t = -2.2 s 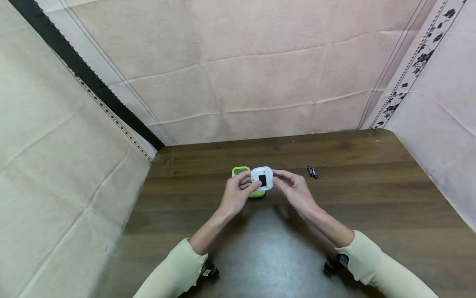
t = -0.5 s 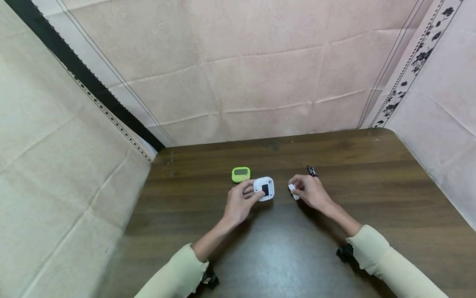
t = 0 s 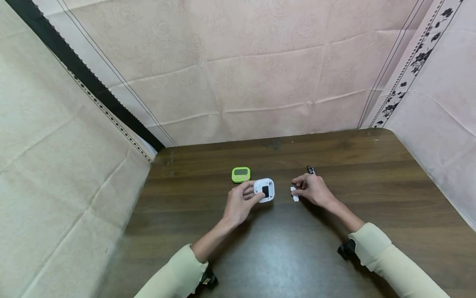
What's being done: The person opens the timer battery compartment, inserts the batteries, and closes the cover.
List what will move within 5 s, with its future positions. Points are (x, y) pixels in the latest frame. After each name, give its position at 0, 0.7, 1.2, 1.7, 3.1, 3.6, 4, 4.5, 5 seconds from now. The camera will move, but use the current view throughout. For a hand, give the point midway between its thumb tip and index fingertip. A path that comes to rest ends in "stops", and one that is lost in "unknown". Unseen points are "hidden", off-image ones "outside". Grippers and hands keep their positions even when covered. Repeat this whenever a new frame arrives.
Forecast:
small black battery: (313, 171) (313, 171) (314, 172) (314, 159) (272, 191) (272, 192) (273, 193) (274, 191) (273, 188)
right hand: (291, 188) (311, 168) (311, 172) (311, 160) (272, 193) (271, 194) (271, 189) stops

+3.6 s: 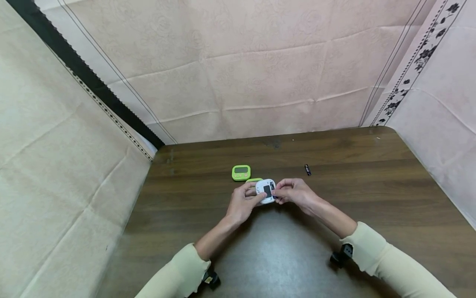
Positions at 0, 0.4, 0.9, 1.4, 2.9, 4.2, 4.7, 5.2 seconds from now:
white battery cover: (295, 193) (295, 193) (295, 193) (295, 193) (295, 193) (290, 184) (278, 189) (274, 190)
right hand: (271, 192) (271, 187) (270, 188) (269, 187) (293, 187) (287, 183) (276, 187) (274, 188)

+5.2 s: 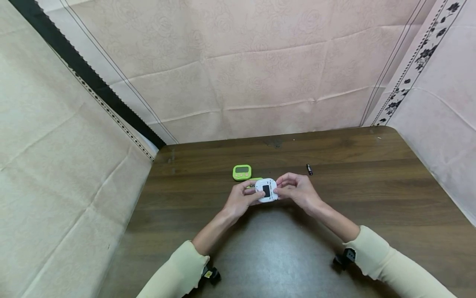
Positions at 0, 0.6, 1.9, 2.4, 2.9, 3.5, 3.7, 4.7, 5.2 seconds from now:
white digital timer: (266, 190) (266, 191) (268, 192) (267, 190) (255, 193) (230, 189) stops
green digital timer: (242, 172) (242, 172) (242, 172) (242, 172) (242, 172) (242, 172) (242, 172) (243, 170) (244, 160)
left hand: (263, 189) (263, 189) (262, 187) (257, 187) (246, 190) (222, 187) (221, 188) (225, 187) (222, 175)
right hand: (274, 188) (274, 187) (267, 194) (261, 190) (255, 193) (252, 176) (250, 172) (242, 170) (244, 160)

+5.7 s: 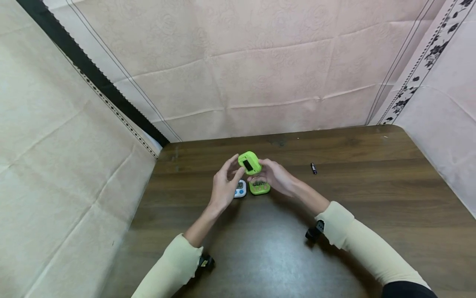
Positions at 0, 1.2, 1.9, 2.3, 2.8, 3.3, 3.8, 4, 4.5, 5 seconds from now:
green digital timer: (250, 163) (271, 187) (273, 188) (273, 188) (272, 187) (270, 186) (265, 188) (266, 189) (267, 190) (269, 191)
green battery cover: hidden (280, 187) (282, 187) (282, 187) (283, 184) (293, 223) (299, 246) (297, 246) (299, 222) (303, 204)
left hand: (240, 162) (266, 183) (268, 185) (268, 185) (266, 184) (264, 183) (259, 185) (260, 185) (261, 187) (263, 188)
right hand: (251, 163) (275, 186) (278, 184) (278, 184) (279, 182) (283, 183) (292, 236) (293, 245) (296, 223) (302, 205)

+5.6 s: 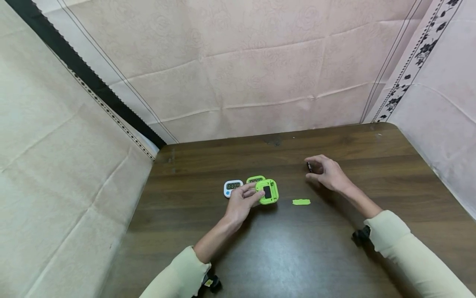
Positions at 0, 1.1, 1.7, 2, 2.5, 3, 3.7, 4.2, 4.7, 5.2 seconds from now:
small black battery: (309, 167) (308, 161) (294, 168) (286, 180) (279, 189) (273, 192) (273, 192) (276, 193) (277, 191) (276, 189)
right hand: (304, 169) (304, 161) (290, 164) (282, 176) (278, 188) (273, 196) (273, 193) (272, 184) stops

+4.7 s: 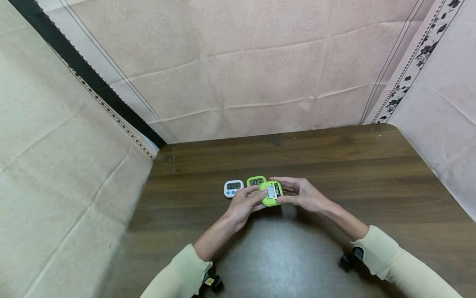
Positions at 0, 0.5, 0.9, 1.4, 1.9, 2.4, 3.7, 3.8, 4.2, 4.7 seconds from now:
green battery cover: (300, 202) (300, 202) (300, 202) (300, 202) (301, 202) (301, 202) (299, 197) (299, 194) (295, 181) (292, 181)
right hand: (271, 189) (270, 185) (279, 183) (298, 197) (299, 202) (300, 202) (300, 198) (299, 196) (296, 185) (288, 183)

